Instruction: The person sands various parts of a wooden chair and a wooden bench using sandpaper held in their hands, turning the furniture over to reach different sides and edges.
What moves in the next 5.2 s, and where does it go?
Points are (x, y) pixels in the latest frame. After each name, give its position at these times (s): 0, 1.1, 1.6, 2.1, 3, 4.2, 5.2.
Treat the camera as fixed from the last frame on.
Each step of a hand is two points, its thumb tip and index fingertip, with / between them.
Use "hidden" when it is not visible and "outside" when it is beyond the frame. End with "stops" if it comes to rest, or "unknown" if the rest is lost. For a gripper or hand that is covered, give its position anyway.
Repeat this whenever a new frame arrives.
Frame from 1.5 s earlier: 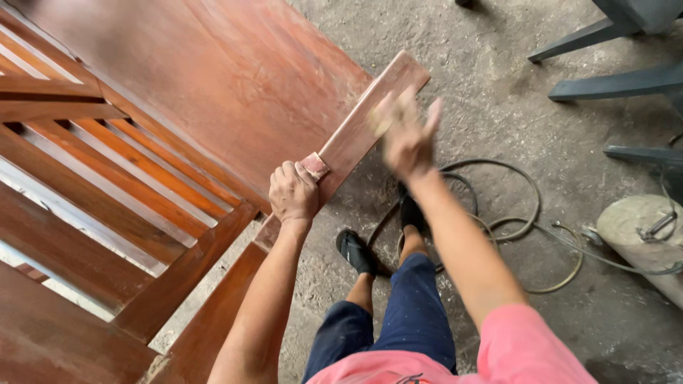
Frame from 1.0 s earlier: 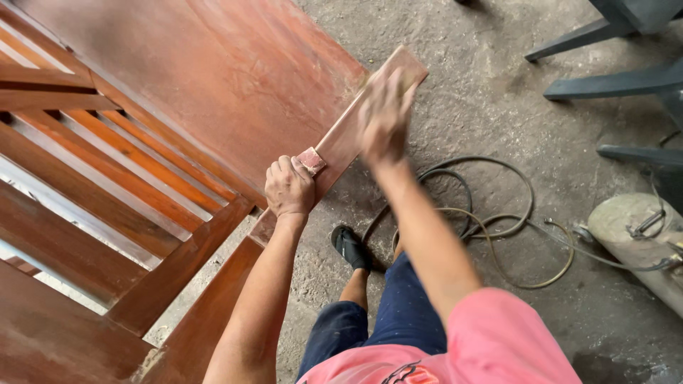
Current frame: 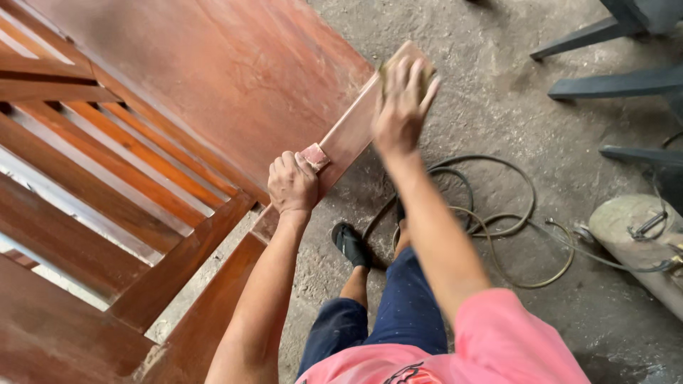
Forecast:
small reddish-brown sandpaper piece: (314, 157) (316, 158) (369, 198) (389, 147) hidden (421, 39) (387, 68)
yellow and dark gray sanding pad: (406, 77) (386, 91) (405, 194) (375, 163) (322, 110) stops
left hand: (300, 155)/(296, 161) (301, 154)/(298, 161) (341, 186)/(344, 187) (368, 150)/(370, 153) (325, 123)/(316, 118) (324, 124)/(321, 121) (321, 124)/(321, 122)
right hand: (371, 106)/(379, 80) (386, 105)/(377, 87) (416, 196)/(417, 194) (401, 144)/(400, 134) (413, 83)/(390, 97) (428, 37)/(406, 53) (410, 73)/(386, 87)

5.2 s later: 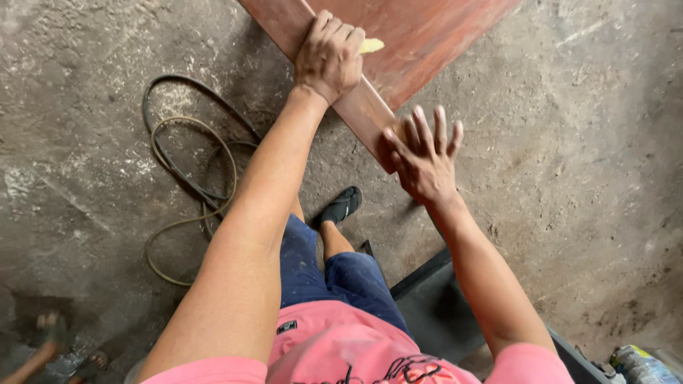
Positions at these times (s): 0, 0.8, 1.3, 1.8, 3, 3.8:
right hand: (389, 152)/(381, 128) (375, 157)/(368, 132) (380, 170)/(372, 143) (358, 155)/(348, 133) (386, 156)/(383, 131) (387, 155)/(389, 130)

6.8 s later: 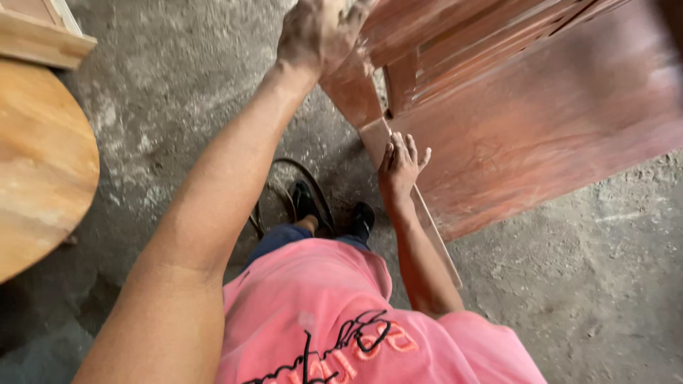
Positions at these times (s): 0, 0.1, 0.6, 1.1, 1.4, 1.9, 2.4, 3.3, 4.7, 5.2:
small reddish-brown sandpaper piece: hidden hidden hidden (379, 95) (394, 144) (372, 134) (372, 87) outside (382, 4) (308, 128)
yellow and dark gray sanding pad: hidden hidden outside (337, 34) (332, 67) (405, 173) (378, 54) (379, 110) (344, 169) (319, 185)
left hand: (368, 5)/(354, 3) outside/(338, 32) (365, 2)/(336, 42) (370, 9)/(336, 45) (373, 136)/(347, 64) (358, 181)/(375, 183) outside (387, 52)/outside (382, 25)/outside (288, 122)/(293, 131)
right hand: (387, 147)/(394, 131) (386, 127)/(390, 106) (344, 86)/(352, 64) (380, 128)/(377, 106) (421, 169)/(416, 164) (424, 198)/(395, 160) (370, 65)/(357, 52) (367, 121)/(384, 108) (341, 148)/(349, 137) (322, 191)/(328, 191)

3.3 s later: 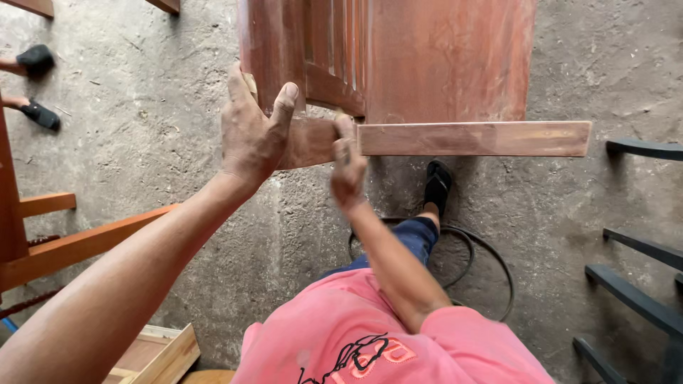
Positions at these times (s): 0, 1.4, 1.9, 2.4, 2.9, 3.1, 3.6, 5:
small reddish-brown sandpaper piece: (250, 85) (261, 80) (331, 197) (409, 116) (409, 116) (409, 116) (406, 90) (339, 245)
yellow and dark gray sanding pad: (344, 121) (384, 182) (386, 214) (410, 181) (378, 149) hidden hidden (297, 285)
left hand: (290, 86)/(246, 65) (265, 81)/(229, 54) (307, 213)/(319, 212) (383, 160)/(398, 157) (363, 137)/(361, 114) (422, 150)/(391, 132) (382, 187)/(370, 173) (327, 269)/(317, 261)
right hand: (348, 137)/(345, 116) (363, 175)/(356, 162) (394, 215)/(397, 209) (405, 183)/(411, 175) (449, 93)/(452, 87) (427, 99)/(426, 81) (418, 99)/(416, 97) (344, 258)/(345, 255)

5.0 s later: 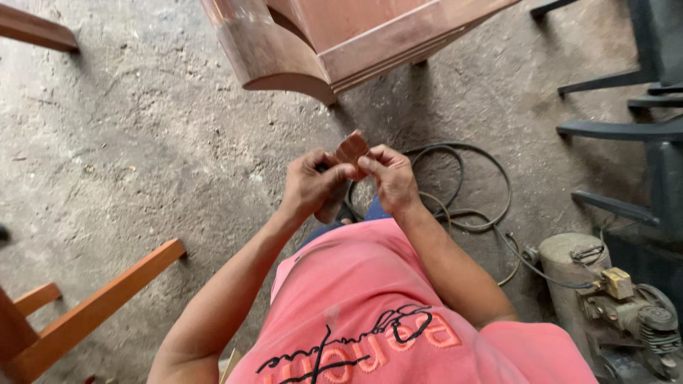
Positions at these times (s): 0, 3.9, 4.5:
small reddish-brown sandpaper piece: (352, 151) (337, 87) (338, 98)
yellow and dark gray sanding pad: (331, 204) outside outside
left hand: (351, 175)/(339, 175) outside (308, 69)/(297, 42)
right hand: (362, 159)/(362, 158) (339, 92)/(336, 82) (344, 95)/(336, 108)

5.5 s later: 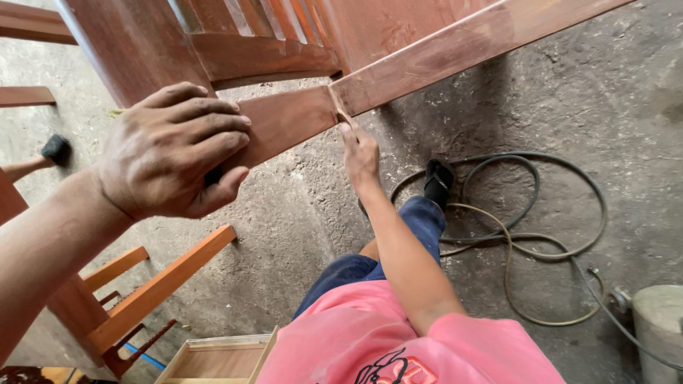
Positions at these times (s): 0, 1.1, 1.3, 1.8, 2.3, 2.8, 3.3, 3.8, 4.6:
small reddish-brown sandpaper piece: (344, 118) (484, 138) (465, 123) (341, 97) (341, 101) (349, 125) (343, 114) (379, 155) (401, 162)
yellow and dark gray sanding pad: (115, 113) (380, 173) (398, 178) hidden hidden hidden hidden (368, 203) (389, 188)
left hand: (248, 165)/(243, 138) (390, 152)/(380, 147) (387, 152)/(376, 153) (298, 135)/(260, 129) (324, 128)/(288, 109) (325, 127)/(284, 109) (325, 123)/(280, 108) (371, 173)/(352, 160) (392, 168)/(382, 160)
right hand: (342, 123)/(341, 113) (481, 140)/(480, 136) (466, 130)/(466, 122) (340, 99)/(345, 99) (336, 98)/(345, 100) (348, 116)/(352, 112) (341, 108)/(342, 110) (382, 146)/(385, 142) (409, 164)/(407, 164)

